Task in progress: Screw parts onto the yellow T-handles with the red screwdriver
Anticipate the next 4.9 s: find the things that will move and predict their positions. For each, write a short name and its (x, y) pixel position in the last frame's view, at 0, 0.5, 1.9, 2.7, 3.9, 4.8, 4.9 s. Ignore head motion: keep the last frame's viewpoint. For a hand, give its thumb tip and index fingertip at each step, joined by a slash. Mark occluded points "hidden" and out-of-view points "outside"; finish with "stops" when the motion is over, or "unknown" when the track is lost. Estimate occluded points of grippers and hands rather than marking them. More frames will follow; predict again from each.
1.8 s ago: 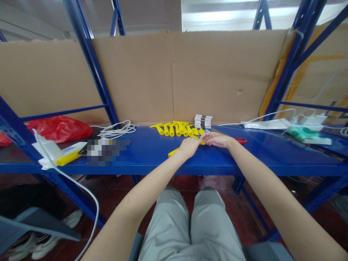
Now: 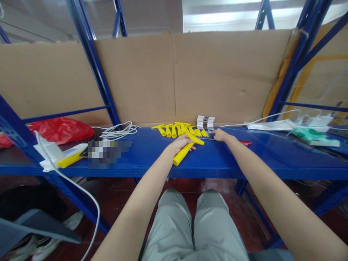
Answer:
right hand: (214, 136)/(209, 134) (211, 136)/(209, 136) (195, 136)/(197, 137) (194, 137)/(197, 136) (194, 137)/(198, 136) (219, 129)/(218, 130) (226, 130)/(224, 131)

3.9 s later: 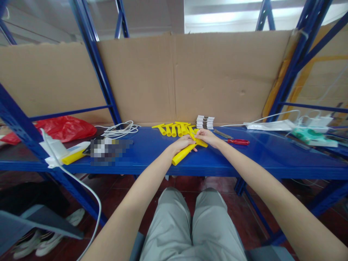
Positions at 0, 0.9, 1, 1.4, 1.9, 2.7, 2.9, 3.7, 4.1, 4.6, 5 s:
yellow T-handle: (187, 149) (187, 150) (187, 150) (186, 150) (186, 150) (187, 150) (187, 150) (187, 149) (187, 150) (182, 149) (178, 150)
red-handled screwdriver: (231, 141) (231, 141) (231, 141) (230, 142) (231, 141) (234, 134) (230, 132) (227, 133) (227, 132) (225, 130) (223, 133)
left hand: (195, 143)/(195, 141) (195, 142)/(195, 140) (195, 142)/(195, 140) (194, 142)/(195, 140) (194, 142)/(195, 140) (195, 142)/(195, 140) (195, 142)/(195, 140) (195, 142)/(196, 140) (196, 142)/(196, 139) (192, 141)/(192, 134) (187, 140)/(188, 132)
right hand: (193, 137)/(197, 136) (218, 128)/(217, 129) (225, 130)/(223, 131) (224, 136)/(228, 139) (226, 141)/(230, 142) (229, 134)/(231, 133) (225, 133)/(227, 132) (222, 134)/(223, 133) (222, 133)/(223, 133) (220, 131)/(222, 131) (218, 135)/(220, 136)

